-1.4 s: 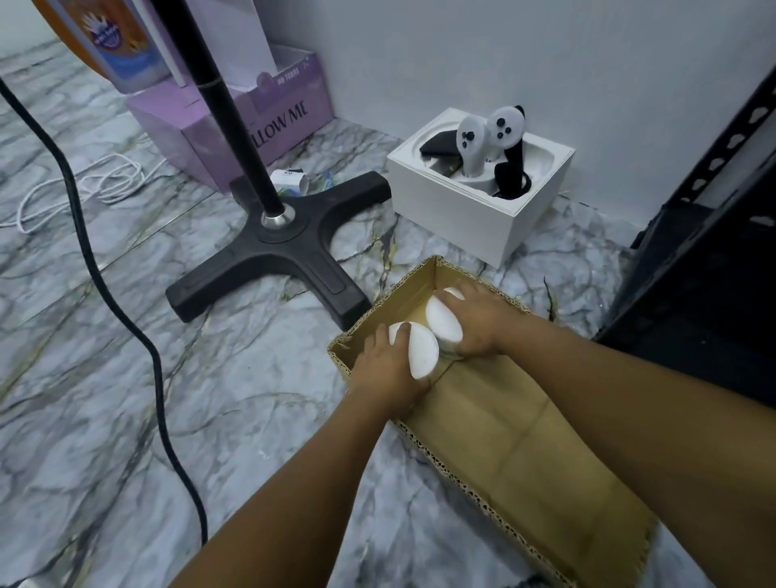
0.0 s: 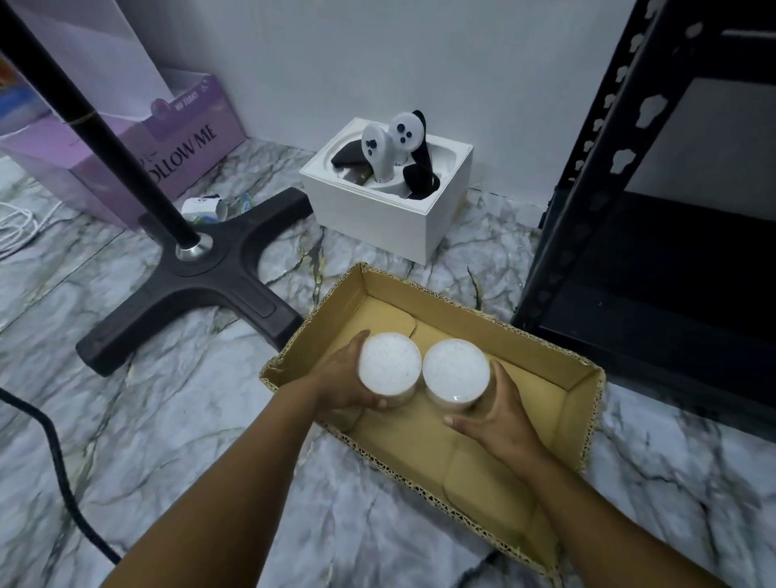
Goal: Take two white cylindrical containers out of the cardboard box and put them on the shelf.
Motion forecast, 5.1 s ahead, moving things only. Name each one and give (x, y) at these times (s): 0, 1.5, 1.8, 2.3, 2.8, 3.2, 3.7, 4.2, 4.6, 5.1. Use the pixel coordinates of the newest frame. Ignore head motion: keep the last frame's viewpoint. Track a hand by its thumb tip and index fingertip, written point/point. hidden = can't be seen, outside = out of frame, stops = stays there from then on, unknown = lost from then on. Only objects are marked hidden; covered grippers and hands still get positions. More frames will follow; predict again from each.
white cylindrical container: (389, 367) (379, 336) (345, 322) hidden hidden hidden hidden hidden hidden hidden
white cylindrical container: (456, 376) (460, 355) (464, 328) hidden hidden hidden hidden hidden hidden hidden
left hand: (386, 405)/(367, 327) (398, 371)/(359, 305) (388, 368)/(327, 291) unknown
right hand: (439, 422)/(487, 361) (428, 390)/(471, 328) (423, 389)/(484, 287) unknown

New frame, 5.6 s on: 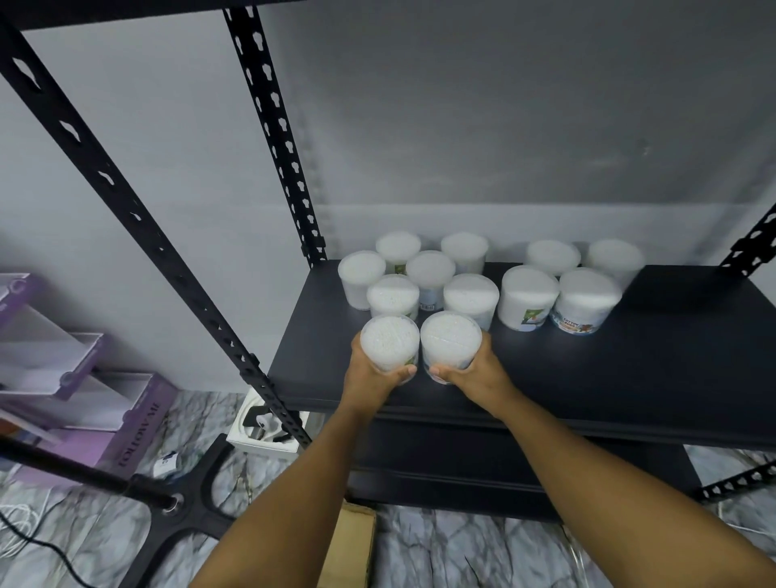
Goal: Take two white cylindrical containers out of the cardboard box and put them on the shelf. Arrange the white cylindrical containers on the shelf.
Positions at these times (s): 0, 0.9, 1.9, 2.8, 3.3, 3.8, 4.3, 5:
white cylindrical container: (615, 261) (615, 261) (615, 261) (615, 261) (615, 261) (617, 264) (617, 268) (630, 289)
left hand: (416, 369)/(372, 326) (400, 371)/(363, 336) (545, 517)/(494, 449) (607, 369)/(569, 329) (617, 324)/(582, 297) (617, 304)/(586, 278) (609, 304)/(586, 282) (620, 320)/(592, 277)
right hand: (432, 371)/(465, 327) (445, 380)/(477, 340) (612, 526)/(624, 466) (651, 371)/(665, 339) (662, 306)/(664, 285) (638, 281)/(635, 255) (640, 290)/(631, 268) (646, 305)/(645, 257)

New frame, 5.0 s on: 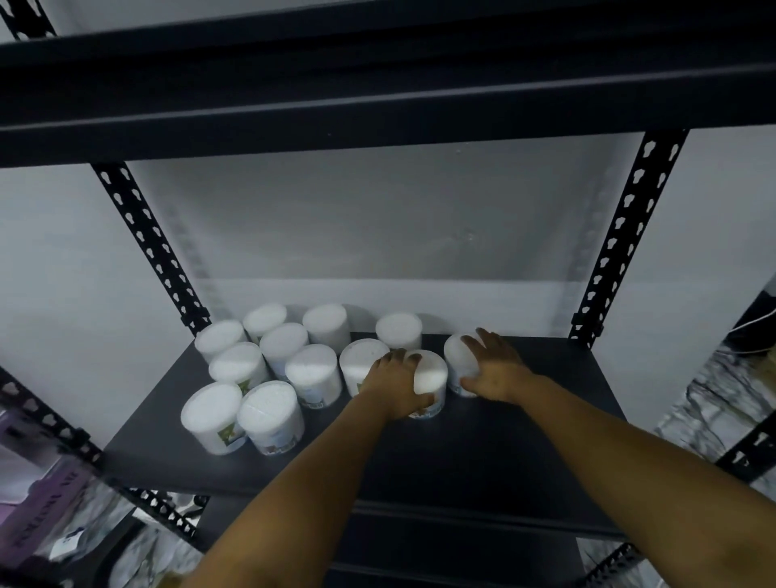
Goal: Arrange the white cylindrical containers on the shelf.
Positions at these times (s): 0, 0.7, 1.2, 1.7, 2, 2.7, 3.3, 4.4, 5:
white cylindrical container: (426, 383) (435, 378) (449, 379) (454, 377) stops
white cylindrical container: (466, 363) (483, 375) (496, 380) (499, 379) stops
left hand: (432, 395)/(416, 352) (438, 387)/(428, 348) (439, 388)/(440, 353) (443, 380)/(446, 352) (446, 378)/(443, 353) (447, 379)/(446, 353) (448, 375)/(442, 348) (457, 384)/(449, 352) (454, 383)/(450, 352)
right hand: (458, 380)/(465, 333) (488, 391)/(484, 350) (491, 382)/(496, 356) (492, 385)/(501, 353) (502, 386)/(501, 352) stops

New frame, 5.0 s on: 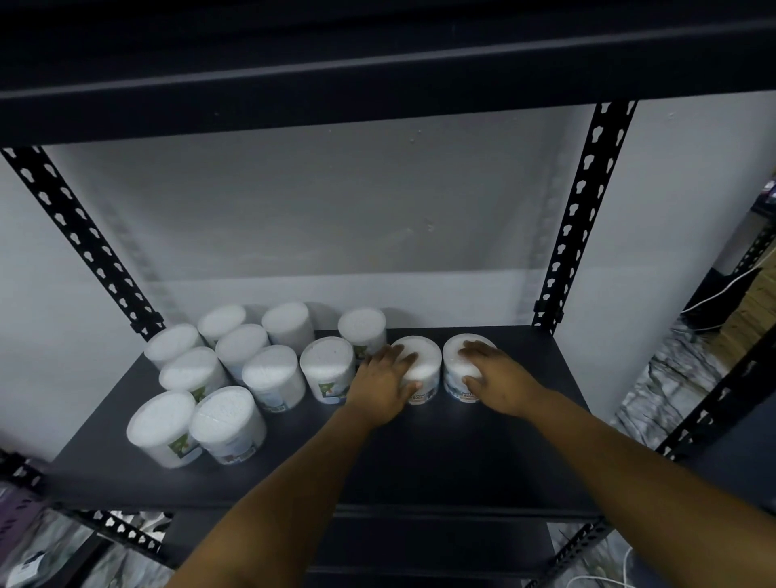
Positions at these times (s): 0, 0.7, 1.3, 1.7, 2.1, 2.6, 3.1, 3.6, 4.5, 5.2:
white cylindrical container: (329, 369) (329, 369) (329, 369) (332, 367) (333, 368) (333, 373) (322, 381) (314, 414) (422, 420) (418, 421)
white cylindrical container: (363, 330) (363, 330) (363, 330) (363, 330) (359, 332) (364, 342) (353, 344) (358, 381) (480, 424) (475, 421)
left hand: (416, 377)/(412, 345) (412, 378)/(413, 348) (383, 364)/(366, 332) (343, 374)/(316, 329) (339, 379)/(323, 331) (338, 381)/(324, 337) (331, 391)/(306, 344) (327, 429)/(298, 375) (445, 446)/(411, 380) (399, 436)/(395, 405)
right hand: (467, 378)/(462, 345) (465, 378)/(460, 348) (417, 358)/(422, 325) (360, 353)/(366, 305) (349, 357)/(348, 307) (346, 362)/(351, 314) (337, 365)/(344, 313) (334, 398)/(350, 342) (459, 446)/(482, 389) (508, 439)/(484, 407)

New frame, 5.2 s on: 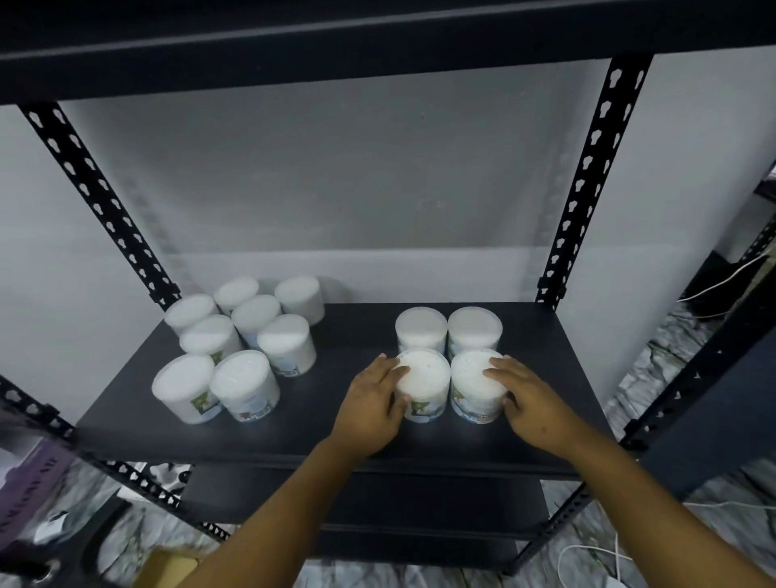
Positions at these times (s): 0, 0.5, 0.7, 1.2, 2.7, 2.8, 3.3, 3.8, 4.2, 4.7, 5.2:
left hand: (406, 395)/(402, 368) (418, 397)/(413, 368) (423, 396)/(418, 367) (431, 393)/(419, 367) (432, 390)/(423, 361) (431, 391)/(426, 361) (429, 390)/(424, 362) (427, 391)/(424, 362) (432, 392)/(425, 362) (413, 380)/(383, 343) (297, 348)/(278, 321)
right hand: (508, 401)/(486, 372) (489, 401)/(484, 373) (489, 398)/(484, 370) (487, 396)/(485, 367) (479, 394)/(477, 364) (478, 395)/(477, 364) (479, 392)/(475, 363) (477, 392)/(473, 363) (476, 394)/(474, 363) (436, 380)/(451, 339) (318, 358)/(339, 316)

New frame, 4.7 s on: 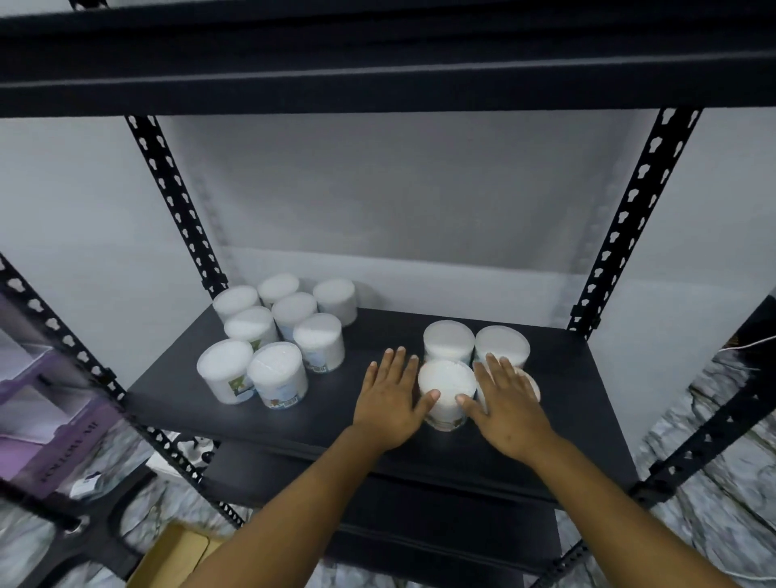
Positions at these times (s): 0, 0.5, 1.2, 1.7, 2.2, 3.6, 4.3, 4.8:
white cylindrical container: (295, 313) (295, 313) (295, 313) (295, 313) (296, 317) (341, 343) stops
white cylindrical container: (319, 342) (319, 342) (309, 332) (315, 336) (329, 342) (391, 347) stops
left hand: (437, 389)/(411, 351) (330, 346)/(316, 318) (292, 317)/(290, 291) (295, 327)/(300, 291) (301, 325)/(304, 290) (349, 352)/(350, 314) (349, 348)/(343, 319) (342, 346)/(341, 319)
right hand: (460, 393)/(478, 356) (349, 357)/(372, 320) (284, 337)/(317, 308) (287, 334)/(314, 314) (302, 340)/(328, 315) (374, 351)/(382, 312) (377, 350)/(389, 320) (380, 351)/(389, 327)

